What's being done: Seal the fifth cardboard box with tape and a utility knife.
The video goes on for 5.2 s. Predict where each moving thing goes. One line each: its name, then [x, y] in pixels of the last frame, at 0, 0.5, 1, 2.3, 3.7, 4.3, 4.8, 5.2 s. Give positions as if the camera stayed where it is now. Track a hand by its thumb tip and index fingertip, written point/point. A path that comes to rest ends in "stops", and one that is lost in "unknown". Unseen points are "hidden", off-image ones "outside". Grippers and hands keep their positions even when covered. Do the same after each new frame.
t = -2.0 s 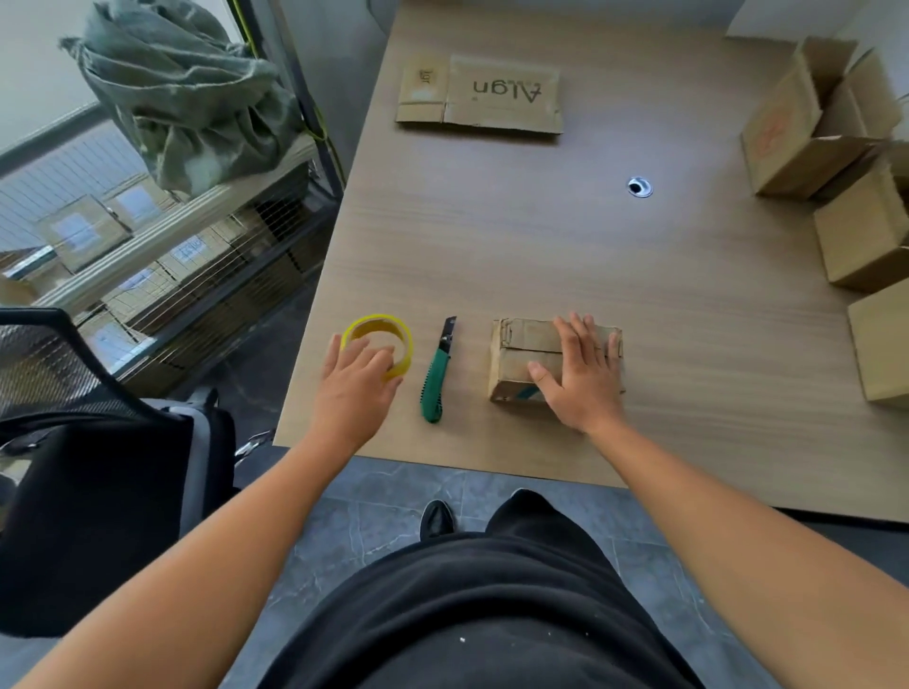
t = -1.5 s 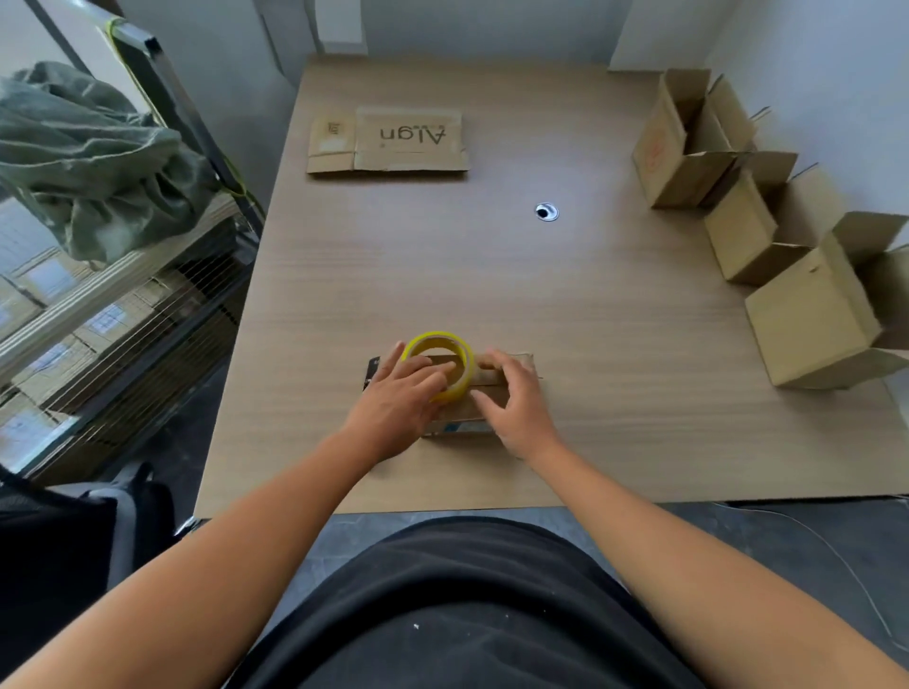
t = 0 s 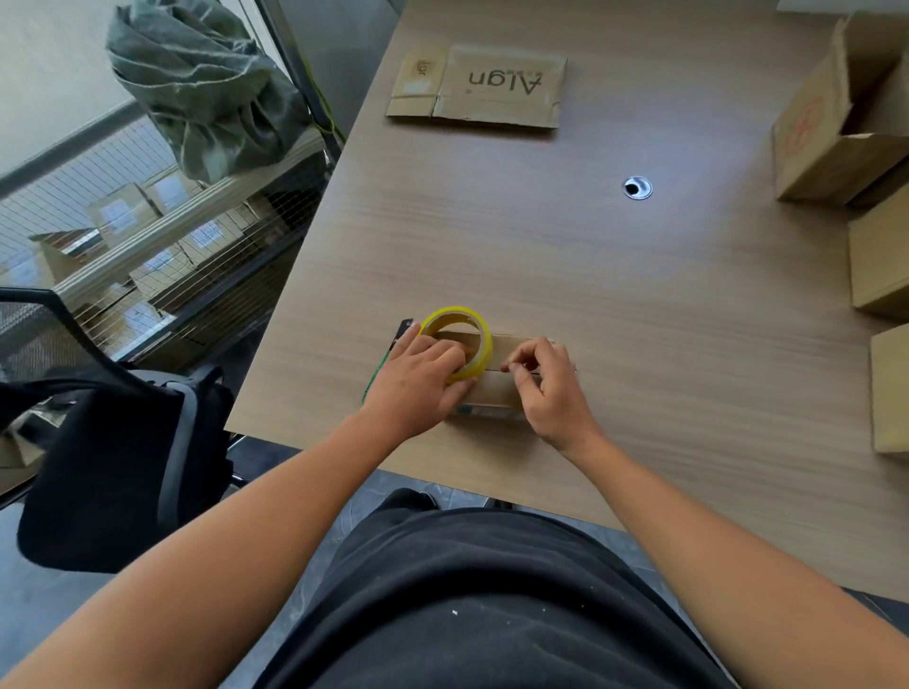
yellow tape roll: [456, 342] [464, 336] [463, 334] hidden [424, 338] [394, 349] [372, 299] [384, 353]
green utility knife: [384, 364] [384, 364] [384, 364] [384, 364] [462, 331] [445, 348] [454, 345] [467, 338]
small cardboard box with blue sticker: [490, 374] [490, 374] [490, 374] [495, 354] [509, 344] [509, 344] [500, 336] [502, 318]
left hand: [470, 376]/[456, 367] [484, 386]/[464, 361] [485, 384]/[468, 359] [443, 333]/[470, 296] [457, 335]/[472, 303] [431, 339]/[430, 338] [398, 288]/[407, 297] [403, 330]/[412, 343]
right hand: [514, 365]/[510, 366] [539, 358]/[541, 360] [554, 369]/[555, 373] [522, 341]/[537, 316] [458, 348]/[485, 355] [453, 359]/[488, 361] [430, 347]/[490, 347] [456, 357]/[488, 349]

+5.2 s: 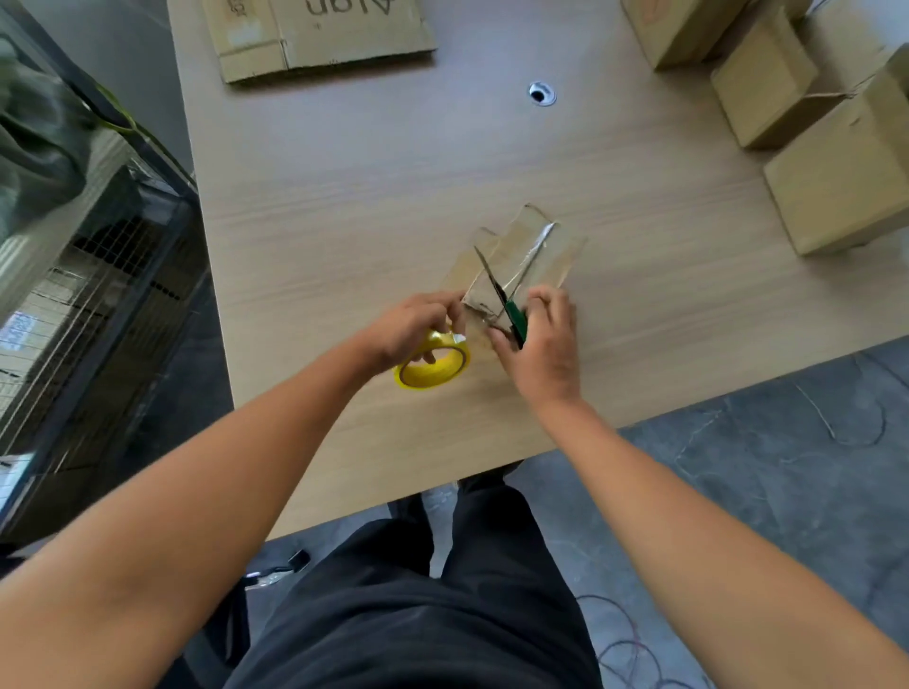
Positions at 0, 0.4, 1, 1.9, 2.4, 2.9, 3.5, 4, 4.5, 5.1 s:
yellow tape roll: [432, 362] [436, 379] [600, 396] [444, 212] [428, 262] [460, 270] [487, 293] [519, 321] [657, 391] [496, 389]
green utility knife: [508, 305] [565, 285] [704, 313] [651, 214] [567, 241] [507, 255] [496, 295] [575, 241] [690, 297] [738, 272]
small cardboard box with blue sticker: [521, 270] [509, 280] [528, 289] stops
left hand: [445, 328]/[455, 338] [445, 340]/[465, 352] [624, 359]/[622, 357] [513, 202]/[491, 196] [477, 230]/[477, 226] [476, 248]/[464, 251] [453, 270]/[446, 275] [524, 268]/[544, 267] [663, 375]/[642, 334] [543, 362]/[547, 356]
right hand: [495, 330]/[525, 307] [533, 316]/[555, 304] [651, 347]/[670, 368] [608, 225]/[616, 231] [542, 239]/[553, 253] [516, 260]/[523, 284] [496, 286]/[517, 294] [543, 282]/[547, 276] [657, 333]/[668, 345] [693, 285]/[696, 298]

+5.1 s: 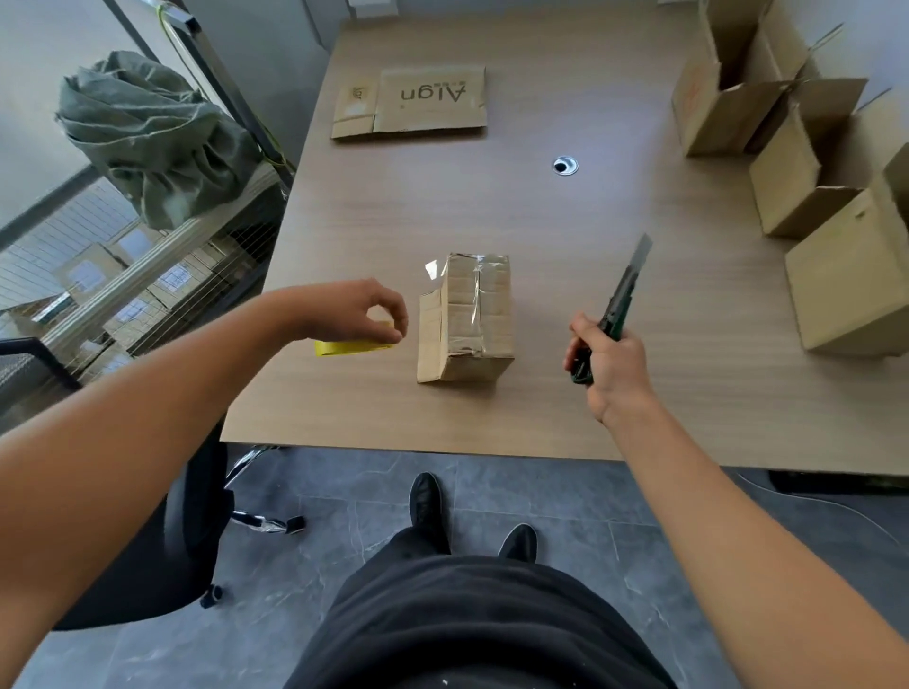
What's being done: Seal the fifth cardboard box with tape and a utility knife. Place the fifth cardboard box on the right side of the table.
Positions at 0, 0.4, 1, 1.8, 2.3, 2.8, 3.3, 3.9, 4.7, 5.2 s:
yellow tape roll: [352, 342] [372, 372] [388, 370] [366, 354] [352, 344] [223, 402] [267, 413] [253, 419] [262, 416] [262, 416]
green utility knife: [612, 315] [556, 342] [500, 293] [430, 360] [427, 377] [386, 376] [355, 381] [334, 370] [352, 352] [352, 352]
left hand: [400, 337]/[406, 335] [425, 342]/[397, 351] [435, 340]/[404, 348] [407, 330]/[399, 334] [360, 337]/[357, 341] [271, 394]/[270, 399] [293, 412]/[298, 411] [302, 388]/[290, 363] [480, 257]/[479, 239] [454, 261]/[435, 238]
right hand: [572, 320]/[573, 331] [526, 343]/[530, 358] [492, 306]/[504, 321] [424, 352]/[450, 371] [424, 384]/[441, 414] [380, 392]/[405, 393] [355, 402]/[373, 387] [332, 376]/[354, 348] [498, 268]/[514, 244] [497, 266]/[507, 240]

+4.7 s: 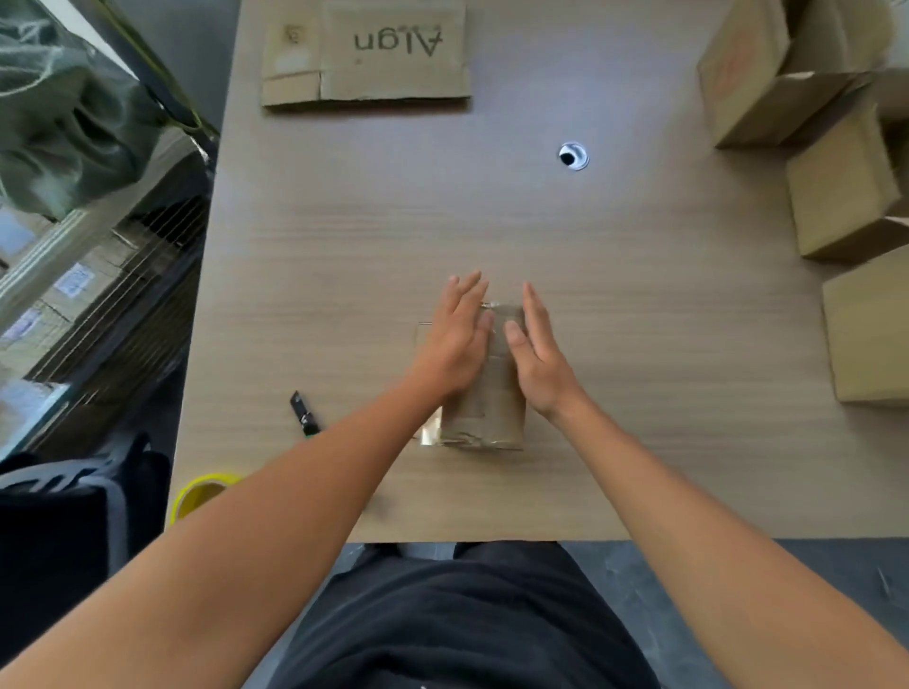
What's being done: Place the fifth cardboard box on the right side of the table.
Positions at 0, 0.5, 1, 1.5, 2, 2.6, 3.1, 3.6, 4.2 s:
small cardboard box with blue sticker: [483, 378] [482, 367] [494, 362] [529, 250] [517, 349] [526, 357] [527, 344] [523, 338] [692, 262]
left hand: [485, 314]/[480, 283] [461, 344]/[430, 304] [465, 376]/[459, 358] [472, 345]/[482, 288] [475, 349]/[473, 344] [518, 421]/[479, 338] [524, 413]/[482, 315] [511, 380]/[442, 309] [649, 289]/[646, 285]
right hand: [508, 329]/[525, 291] [505, 322]/[515, 282] [521, 387]/[537, 360] [622, 224]/[587, 258] [552, 349]/[561, 346] [581, 373]/[603, 306] [529, 323]/[541, 251] [546, 304]/[564, 249] [844, 314]/[877, 270]

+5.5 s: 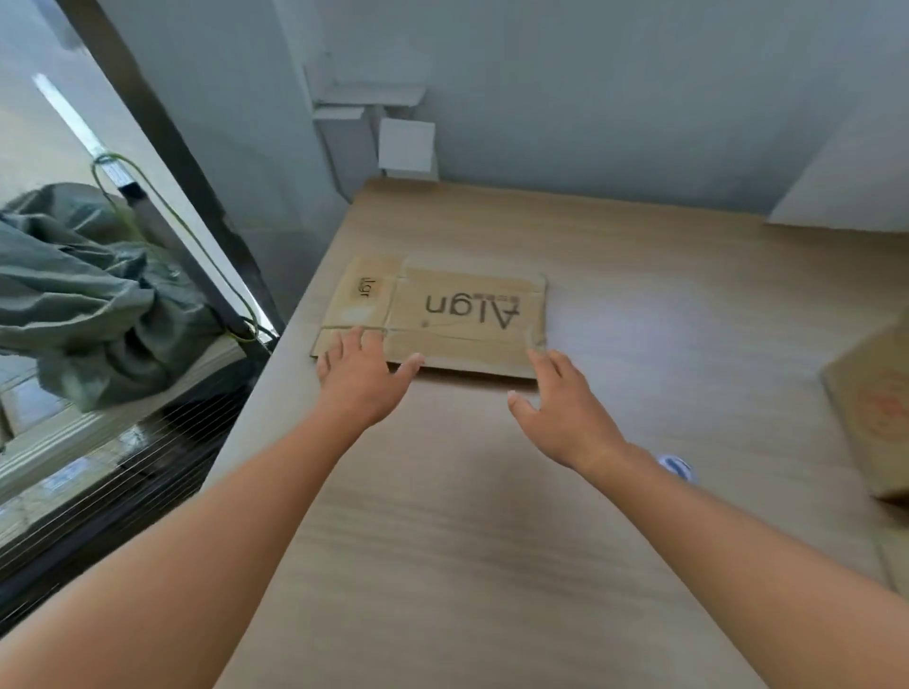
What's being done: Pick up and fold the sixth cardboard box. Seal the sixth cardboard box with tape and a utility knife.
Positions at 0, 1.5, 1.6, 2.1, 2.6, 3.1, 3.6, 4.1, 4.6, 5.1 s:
cardboard box printed Algn: [433, 315] outside outside outside outside outside outside outside outside outside
left hand: [415, 353]/[375, 333] [376, 672]/[351, 647] outside outside outside outside outside outside outside outside
right hand: [511, 390]/[534, 344] outside outside outside outside outside outside outside outside outside

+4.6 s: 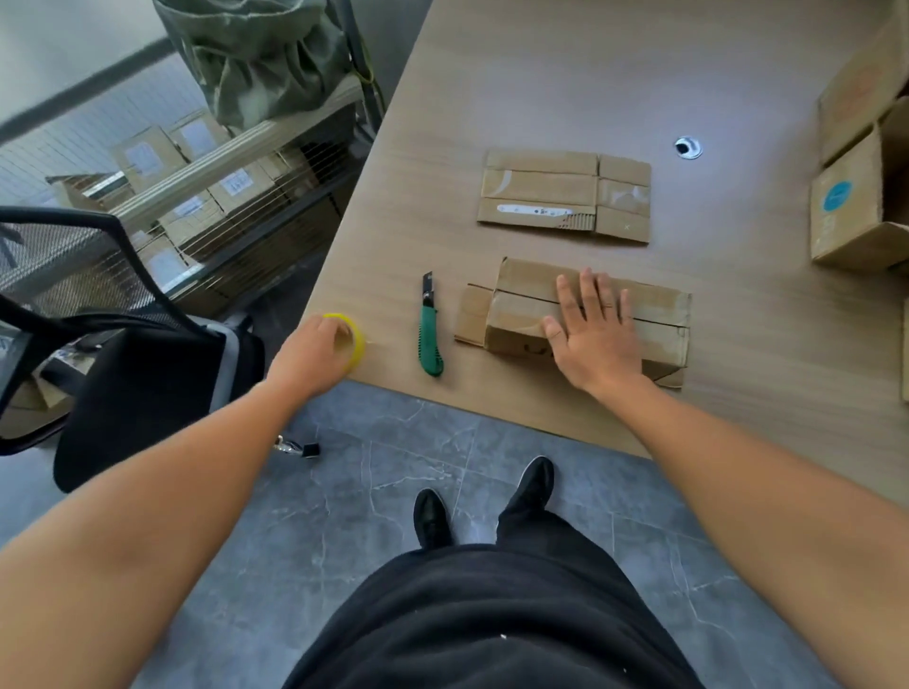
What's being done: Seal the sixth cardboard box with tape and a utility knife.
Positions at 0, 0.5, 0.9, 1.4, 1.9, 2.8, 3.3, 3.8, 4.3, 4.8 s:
yellow tape roll: [337, 342] [369, 314] [534, 279] [539, 283] [539, 286] [540, 285] [548, 286] [458, 289] [461, 296] hidden
cardboard box printed Algn: [585, 320] [585, 320] [585, 320] [585, 320] [585, 320] [585, 320] [585, 320] [585, 320] [585, 320] [570, 302]
left hand: [348, 353]/[339, 339] [382, 349]/[376, 341] [547, 314]/[552, 293] [561, 315]/[567, 288] [582, 314]/[563, 298] [583, 322]/[560, 304] [570, 315]/[550, 299] [522, 271]/[501, 267] [514, 274]/[486, 252] [523, 258]/[525, 228]
right hand: [551, 317]/[567, 277] [544, 321]/[560, 280] [569, 328]/[591, 282] [593, 290]/[591, 260] [594, 281]/[595, 286] [679, 324]/[669, 341] [619, 299]/[626, 258] [613, 289]/[623, 251] [596, 288]/[624, 248] [625, 280]/[663, 226]

